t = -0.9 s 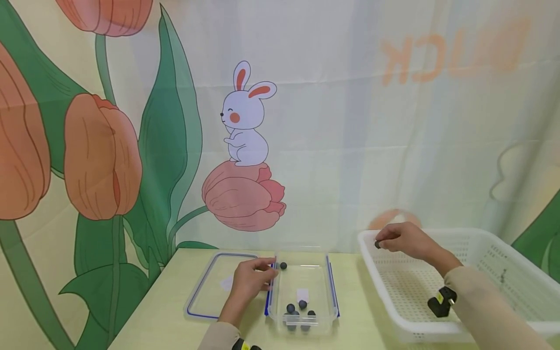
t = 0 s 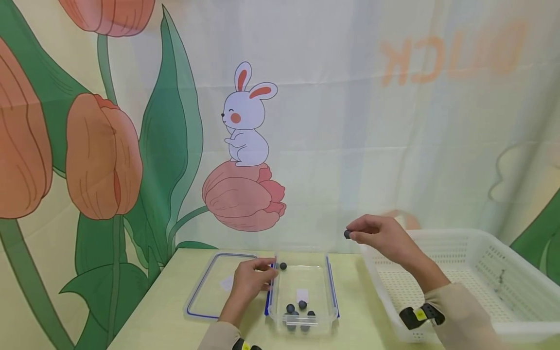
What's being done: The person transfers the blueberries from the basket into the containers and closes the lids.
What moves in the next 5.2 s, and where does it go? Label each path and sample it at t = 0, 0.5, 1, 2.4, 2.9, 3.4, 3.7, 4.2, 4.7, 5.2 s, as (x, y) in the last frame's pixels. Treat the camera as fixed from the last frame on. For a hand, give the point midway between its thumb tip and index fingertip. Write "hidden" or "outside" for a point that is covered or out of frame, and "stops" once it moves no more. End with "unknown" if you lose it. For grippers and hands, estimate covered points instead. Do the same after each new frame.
dark blueberry: (347, 234) (324, 255) (308, 283) (300, 312) stops
left hand: (277, 258) (277, 258) (277, 257) (265, 249) (239, 243) (217, 246) (214, 248) (212, 250) (220, 252) (236, 253)
right hand: (344, 229) (322, 248) (307, 274) (292, 271) (269, 261) (251, 259) (244, 265) (243, 267) (246, 265) (260, 258)

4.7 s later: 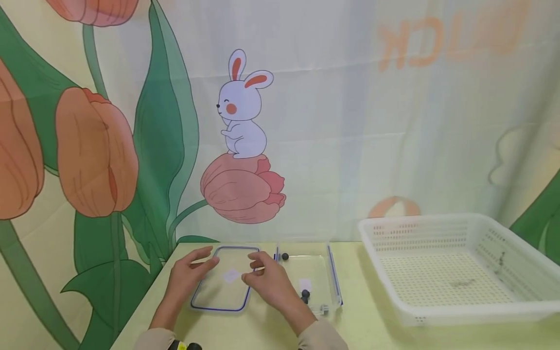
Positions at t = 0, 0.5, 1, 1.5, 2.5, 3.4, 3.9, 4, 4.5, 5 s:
dark blueberry: hidden hidden hidden hidden hidden hidden hidden hidden (408, 284) (388, 250)
left hand: (221, 246) (237, 246) (264, 248) (278, 256) stops
right hand: (248, 258) (261, 251) (287, 241) (323, 236) (385, 250) (406, 292) (407, 297) (406, 297) (400, 272) (381, 243)

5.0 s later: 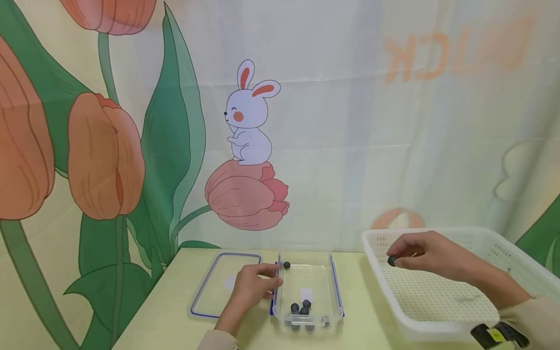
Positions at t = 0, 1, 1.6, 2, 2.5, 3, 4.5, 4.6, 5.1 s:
dark blueberry: (392, 261) (324, 265) (316, 290) (319, 310) stops
clear plastic lid with blue seal: (226, 285) (226, 285) (226, 285) (226, 285) (226, 285) (227, 286) (265, 236) (277, 237) (303, 256)
left hand: (281, 266) (281, 266) (281, 266) (270, 258) (224, 248) (207, 268) (239, 235) (248, 234) (272, 236)
right hand: (385, 253) (320, 258) (313, 281) (305, 274) (255, 260) (242, 275) (297, 231) (308, 229) (327, 231)

